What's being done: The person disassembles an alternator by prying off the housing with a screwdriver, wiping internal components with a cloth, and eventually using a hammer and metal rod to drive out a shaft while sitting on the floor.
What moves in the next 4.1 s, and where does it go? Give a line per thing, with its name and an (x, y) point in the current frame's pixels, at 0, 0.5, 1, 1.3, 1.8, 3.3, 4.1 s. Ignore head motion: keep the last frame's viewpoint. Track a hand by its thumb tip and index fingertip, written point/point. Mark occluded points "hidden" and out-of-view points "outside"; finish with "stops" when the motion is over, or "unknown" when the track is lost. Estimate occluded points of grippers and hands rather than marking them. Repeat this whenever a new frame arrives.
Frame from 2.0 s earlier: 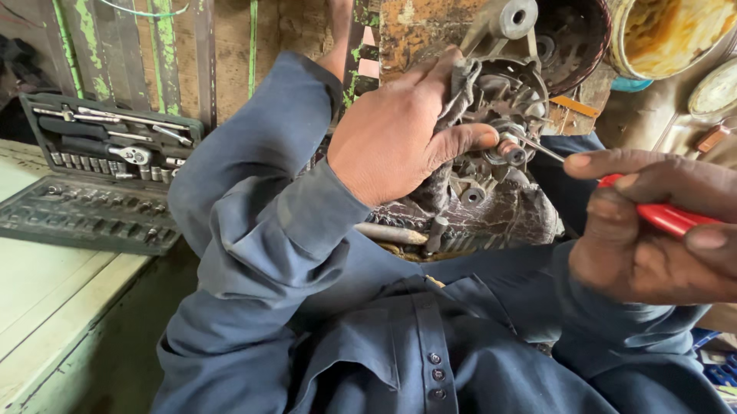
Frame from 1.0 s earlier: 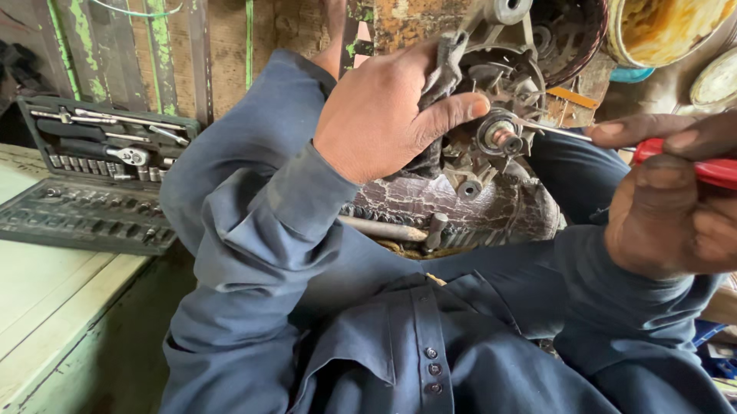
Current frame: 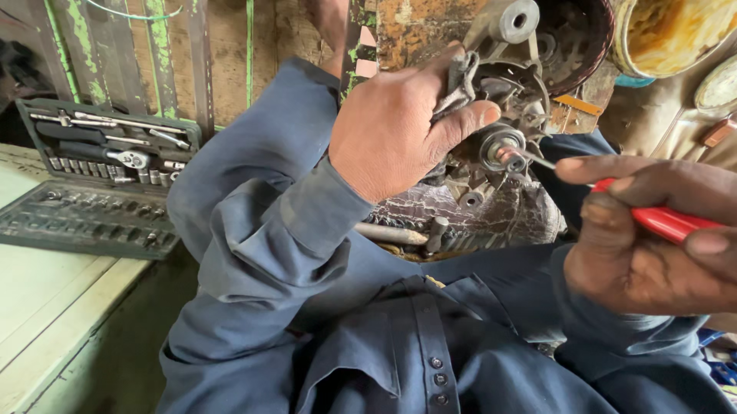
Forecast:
red-handled screwdriver: (622, 198) (654, 185) (627, 189) (625, 190) (617, 194) (628, 222) (578, 225)
left hand: (491, 116)/(465, 50) (503, 152)/(458, 40) (496, 158)/(455, 40) (493, 151)/(453, 41) (494, 150)/(456, 37) (486, 144)/(467, 13) (494, 141)/(474, 23)
right hand: (617, 203)/(709, 212) (664, 198)/(668, 201) (631, 192)/(654, 193) (638, 200)/(657, 191) (630, 194)/(705, 193) (628, 225)/outside (587, 271)/(587, 230)

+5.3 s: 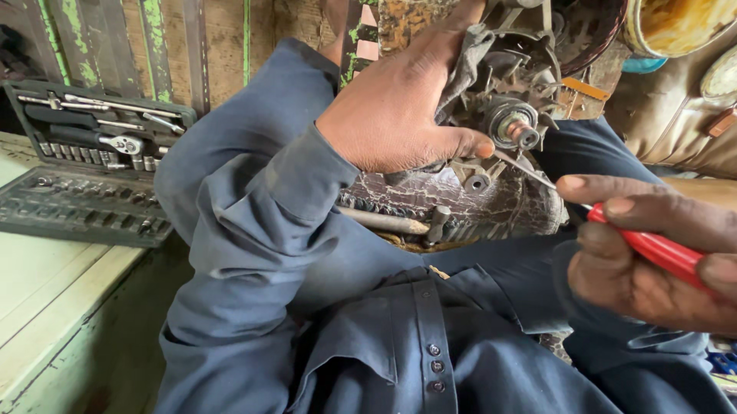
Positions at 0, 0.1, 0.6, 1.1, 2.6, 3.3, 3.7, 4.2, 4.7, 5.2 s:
red-handled screwdriver: (601, 215) (600, 221) (597, 222) (536, 166) (524, 154) (518, 155) (514, 147) (517, 160) (511, 161) (518, 160)
grey cloth rag: (464, 69) (466, 74) (469, 100) hidden hidden hidden hidden hidden hidden hidden
left hand: (481, 152)/outside (489, 150)/outside (492, 186)/outside (520, 184)/(505, 19) (510, 154)/(492, 44) (513, 154)/(492, 48) (508, 151)/(493, 46) (504, 155)/(491, 52) (508, 157)/(492, 51) (506, 158)/(491, 45)
right hand: (599, 230)/(615, 192) (644, 256)/(626, 205) (617, 259)/(647, 245) (570, 216)/(547, 181) (561, 228)/(533, 173) (554, 218)/(525, 169) (537, 229)/(517, 169) (537, 224)/(520, 180) (531, 226)/(518, 182) (536, 221)/(527, 179)

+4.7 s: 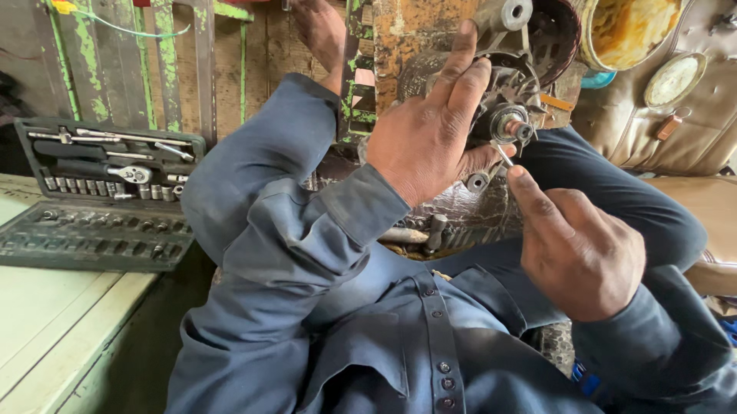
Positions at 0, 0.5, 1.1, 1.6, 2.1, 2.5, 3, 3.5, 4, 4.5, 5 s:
red-handled screwdriver: (504, 156) (509, 156) (510, 155) (511, 152) (580, 165) (538, 144) (536, 146) (536, 141) (526, 137) stops
grey cloth rag: hidden hidden hidden hidden (447, 134) (452, 119) (453, 123) (457, 120) (454, 116) (452, 115) (435, 161)
left hand: (499, 157)/(479, 67) (498, 158)/(478, 63) (494, 152)/(478, 62) (500, 152)/(476, 67) (487, 138)/(487, 52) (485, 168)/(483, 60) (487, 167)/(484, 62) (489, 166)/(490, 60) (495, 123)/(481, 66) (497, 118)/(484, 63) (504, 120)/(486, 66)
right hand: (526, 213)/(512, 173) (530, 209)/(520, 171) (535, 217)/(522, 172) (542, 207)/(524, 167) (603, 202)/(600, 162) (564, 201)/(554, 154) (566, 201)/(555, 153) (567, 203)/(555, 153) (573, 199)/(550, 150) (576, 196)/(548, 153) (568, 199)/(545, 148)

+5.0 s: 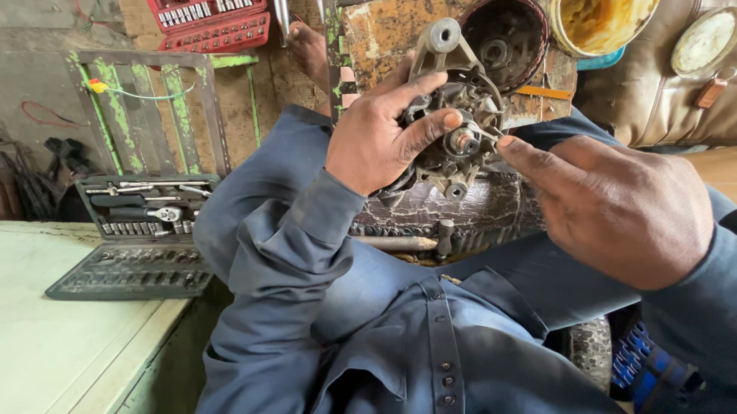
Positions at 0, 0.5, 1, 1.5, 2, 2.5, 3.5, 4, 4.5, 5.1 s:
red-handled screwdriver: (488, 136) (478, 129) (543, 133) (619, 139) (508, 136) hidden hidden hidden hidden hidden
grey cloth rag: (403, 173) (395, 174) (399, 170) (389, 133) (384, 146) (407, 185) (400, 177) (414, 168) (402, 167) (417, 191)
alternator housing with rotor: (458, 117) (453, 112) (454, 110) (454, 129) (454, 129) (460, 133) (456, 134) (458, 138) (459, 144) (457, 139)
left hand: (455, 126)/(440, 75) (452, 112)/(433, 77) (452, 112)/(436, 79) (411, 102)/(401, 70) (363, 97)/(364, 75) (442, 186)/(465, 119) (418, 202)/(411, 156) (408, 161)/(440, 93) (403, 162)/(418, 120) (420, 187)/(442, 161)
right hand: (540, 192)/(507, 146) (544, 182)/(508, 138) (530, 189)/(500, 138) (598, 142)/(603, 102) (519, 130)/(524, 104) (496, 180)/(476, 131) (491, 182)/(481, 127) (487, 188)/(486, 130) (486, 199)/(487, 136) (474, 209)/(484, 139)

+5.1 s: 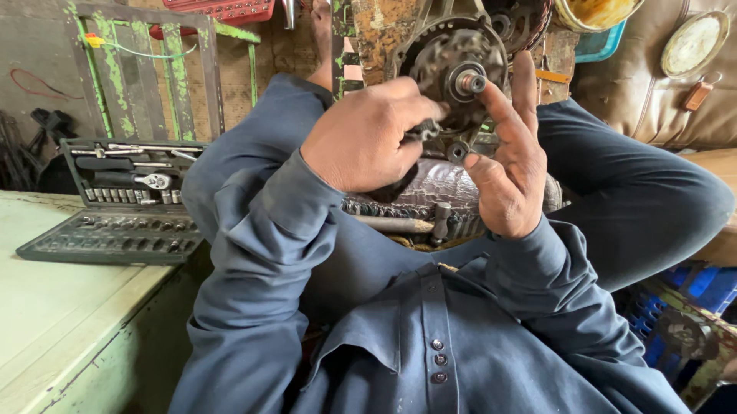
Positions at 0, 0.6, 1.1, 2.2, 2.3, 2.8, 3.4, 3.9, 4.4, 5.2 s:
grey cloth rag: (415, 144) (410, 117) (409, 114) (389, 119) (369, 117) (402, 123) (585, 189) (525, 153) (516, 203) (465, 75)
alternator housing with rotor: (457, 75) (463, 74) (469, 69) (467, 60) (467, 60) (467, 60) (467, 60) (467, 60) (467, 60) (444, 74)
left hand: (417, 141)/(441, 112) (411, 112)/(430, 48) (403, 115)/(432, 47) (388, 86)/(385, 6) (363, 61)/outside (386, 136)/(396, 79) (407, 149)/(409, 135) (489, 153)/(492, 138) (514, 276)/(552, 259) (399, 108)/(433, 32)
right hand: (471, 163)/(484, 92) (496, 161)/(496, 100) (710, 48)/(670, 11) (653, 50)/(709, 10) (576, 145)/(584, 111) (442, 165)/(455, 133) (647, 190)/(632, 184) (566, 193)/(554, 175) (611, 219)/(633, 216) (487, 117)/(480, 73)

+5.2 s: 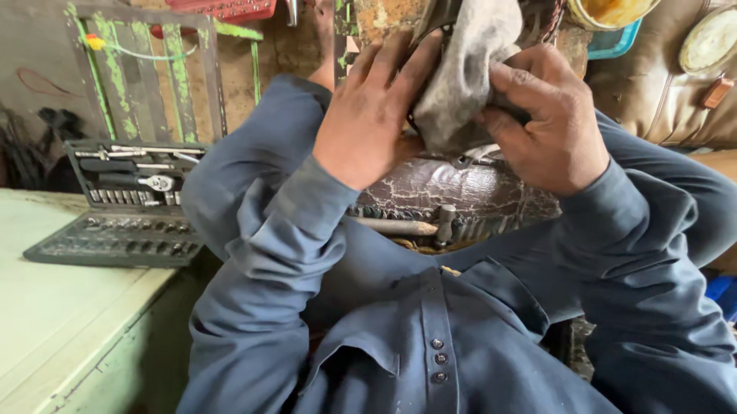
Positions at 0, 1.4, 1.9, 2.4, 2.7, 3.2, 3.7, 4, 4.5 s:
grey cloth rag: (466, 75) (464, 66) (555, 133) (491, 88) (483, 107) (578, 141) (479, 89) (480, 90) (616, 118)
alternator housing with rotor: (443, 75) (447, 68) (459, 76) (463, 77) (467, 80) (463, 87) (455, 75) (456, 73) (471, 77)
left hand: (399, 108)/(433, 30) (427, 144)/(414, 134) (440, 157)/(422, 140) (400, 94)/(447, 36) (409, 96)/(443, 37) (436, 141)/(431, 36) (424, 136)/(450, 33) (425, 134)/(452, 30) (423, 122)/(454, 29)
right hand: (489, 118)/(482, 73) (501, 134)/(506, 107) (624, 110)/(589, 91) (506, 110)/(493, 85) (492, 164)/(481, 140) (620, 167)/(654, 124) (477, 113)/(531, 87) (494, 115)/(502, 110) (586, 146)/(603, 101)

